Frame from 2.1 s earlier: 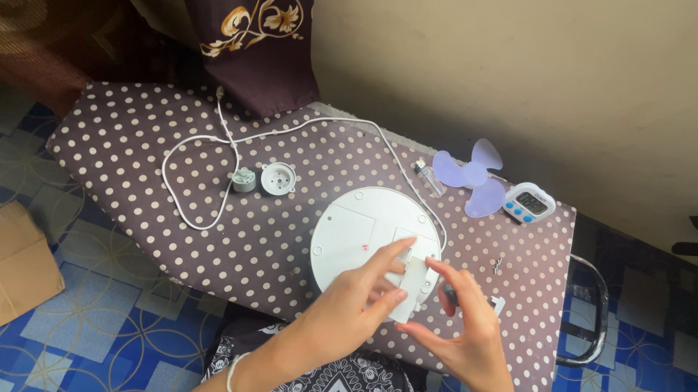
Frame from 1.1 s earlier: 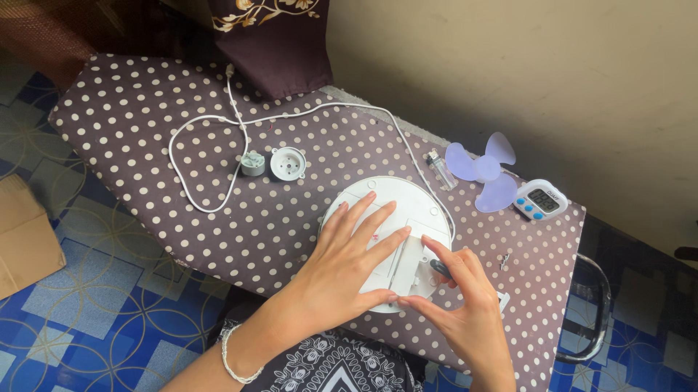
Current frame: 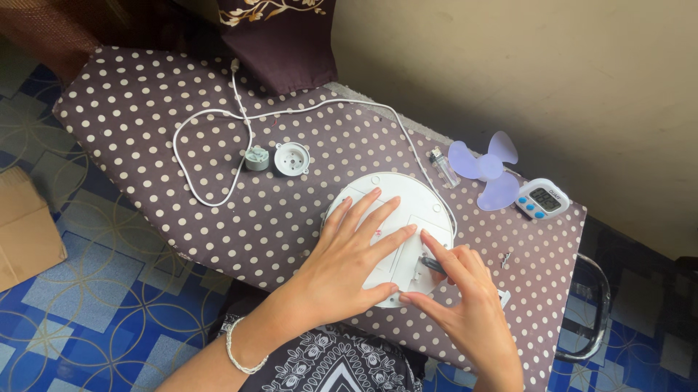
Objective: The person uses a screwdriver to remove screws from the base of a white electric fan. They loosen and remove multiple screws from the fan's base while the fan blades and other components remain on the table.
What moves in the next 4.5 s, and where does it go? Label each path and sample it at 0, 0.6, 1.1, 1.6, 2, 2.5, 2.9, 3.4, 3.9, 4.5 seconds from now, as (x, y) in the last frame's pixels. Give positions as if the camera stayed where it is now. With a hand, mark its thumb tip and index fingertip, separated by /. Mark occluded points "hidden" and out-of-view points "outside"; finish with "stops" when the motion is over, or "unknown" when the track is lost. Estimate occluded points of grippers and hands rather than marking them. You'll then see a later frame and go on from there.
small black-handled screwdriver: (433, 265) (444, 266) (451, 261) (451, 262) (455, 264) (453, 264) (466, 262) (470, 250) (486, 275) (427, 252)
left hand: (395, 290)/(414, 228) (395, 290)/(416, 230) (405, 297)/(426, 237) (405, 298)/(426, 238) (405, 285)/(428, 238) (406, 291)/(420, 241) stops
right hand: (404, 299)/(425, 231) (413, 286)/(428, 244) (409, 284)/(429, 245) (410, 281)/(429, 250) (414, 280)/(430, 249) (416, 274)/(432, 252) (434, 256)/(445, 249) (435, 252)/(454, 243) (535, 280)/(497, 289) (489, 253)/(463, 274)

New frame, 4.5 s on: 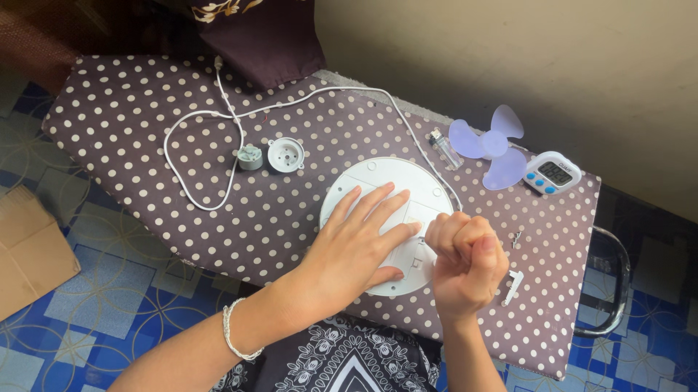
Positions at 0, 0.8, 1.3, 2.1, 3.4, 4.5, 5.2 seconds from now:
white rectangular plastic cover: (401, 249) (402, 249) (404, 246) (405, 249) (406, 247) (418, 244) (418, 244)
small black-handled screwdriver: (425, 240) (440, 226) (433, 240) (423, 261) (436, 270) (556, 272) (535, 275)
left hand: (397, 275)/(416, 226) (399, 276)/(413, 230) (398, 273)/(410, 228) (400, 273)/(417, 225) (400, 273)/(416, 225) (509, 311)/(533, 277) (516, 247)/(514, 240)
right hand: (489, 237)/(464, 260) (510, 200)/(489, 233) (475, 204)/(462, 234) (493, 255)/(474, 280) (521, 249)/(495, 278) (658, 291)/(611, 297) (618, 282)/(588, 294)

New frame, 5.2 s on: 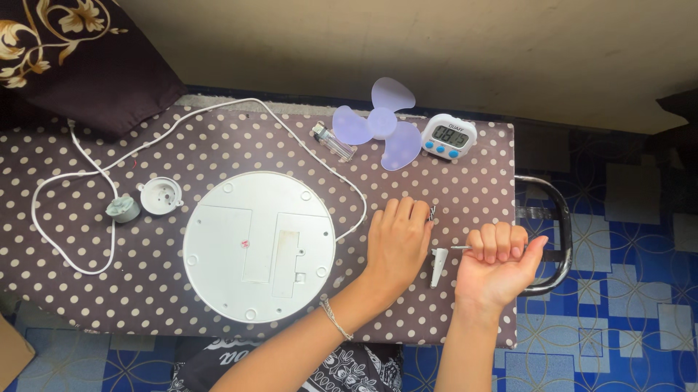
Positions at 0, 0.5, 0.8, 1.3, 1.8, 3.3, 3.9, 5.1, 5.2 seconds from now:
small black-handled screwdriver: (464, 247) (458, 248) (457, 247) (457, 246) (468, 253) (380, 268) (317, 262) (307, 257) (304, 257)
small metal screw: hidden hidden hidden (429, 223) hidden hidden hidden (269, 264) (273, 264)
left hand: (431, 225)/(425, 219) (426, 221)/(425, 213) (422, 221)/(425, 213) (428, 230)/(428, 220) (291, 301)/(297, 287) (269, 269)/(272, 256) (267, 273)/(265, 267) (270, 270)/(265, 263) (276, 272)/(271, 264)
right hand: (547, 235)/(517, 255) (541, 233)/(511, 253) (541, 232)/(511, 252) (539, 231)/(508, 252) (568, 256)/(517, 273) (430, 255)/(404, 272) (300, 263)/(304, 245) (293, 253)/(301, 239) (294, 252)/(303, 236)

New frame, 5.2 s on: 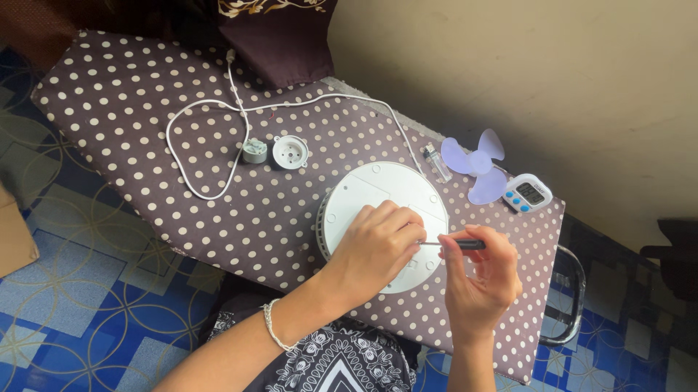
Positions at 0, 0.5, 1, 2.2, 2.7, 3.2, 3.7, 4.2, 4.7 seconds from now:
small black-handled screwdriver: (460, 244) (454, 242) (452, 238) (444, 240) (445, 242) (448, 241) (450, 240) (452, 238) (446, 248)
left hand: (417, 251)/(420, 243) (422, 248)/(421, 241) (424, 248)/(423, 239) (430, 251)/(440, 239) (447, 255)/(449, 238) (452, 250)/(448, 238) (444, 252)/(444, 238) (448, 247)/(440, 238) (445, 259)/(446, 244)
right hand: (444, 238)/(470, 227) (461, 243)/(471, 223) (441, 237)/(464, 221) (449, 233)/(469, 233) (458, 241)/(456, 228) (443, 227)/(461, 226) (456, 250)/(467, 229) (448, 241)/(465, 238) (484, 288)/(454, 242)

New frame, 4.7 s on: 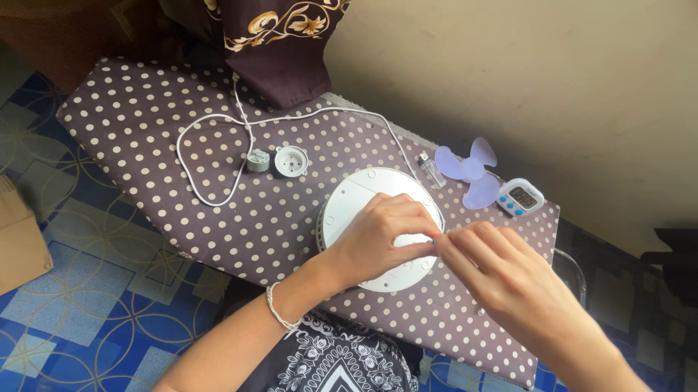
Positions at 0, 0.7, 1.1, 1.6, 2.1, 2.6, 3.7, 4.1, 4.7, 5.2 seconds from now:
small black-handled screwdriver: (434, 242) (425, 244) (422, 243) (435, 257) (433, 250) (435, 244) hidden hidden (431, 240) hidden
left hand: (434, 253)/(435, 239) (406, 258)/(409, 227) (425, 254)/(420, 240) (424, 257)/(418, 249) (406, 248)/(422, 223) (429, 252)/(426, 236) (435, 253)/(434, 237) (432, 256)/(433, 243) (430, 249)/(430, 236) (425, 249)/(435, 234)
right hand: (469, 277)/(440, 234) (429, 257)/(454, 253) (426, 247)/(460, 246) (490, 269)/(475, 253) (436, 260)/(463, 260) (428, 251)/(458, 248) (475, 270)/(462, 249) (475, 268)/(471, 260) (473, 265)/(466, 249) (482, 270)/(479, 261)

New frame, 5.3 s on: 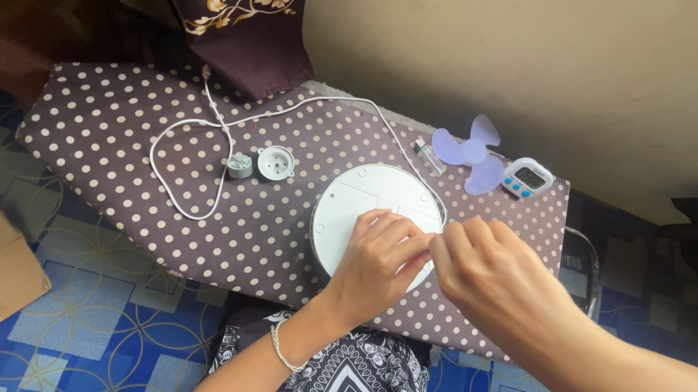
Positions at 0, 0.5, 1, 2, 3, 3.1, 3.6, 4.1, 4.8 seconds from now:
small black-handled screwdriver: hidden hidden hidden (423, 247) (420, 248) (419, 249) (437, 255) (435, 251) (431, 252)
left hand: (426, 256)/(431, 244) (422, 259)/(420, 246) (419, 256)/(420, 238) (417, 253)/(414, 244) (415, 259)/(418, 249) (408, 256)/(417, 243) (398, 250)/(414, 236) stops
right hand: (479, 275)/(470, 267) (461, 272)/(450, 259) (458, 270)/(445, 258) (459, 263)/(453, 252) (433, 259)/(453, 258) (427, 256)/(454, 257) (484, 288)/(456, 255) (477, 283)/(449, 250) (471, 285)/(446, 255)

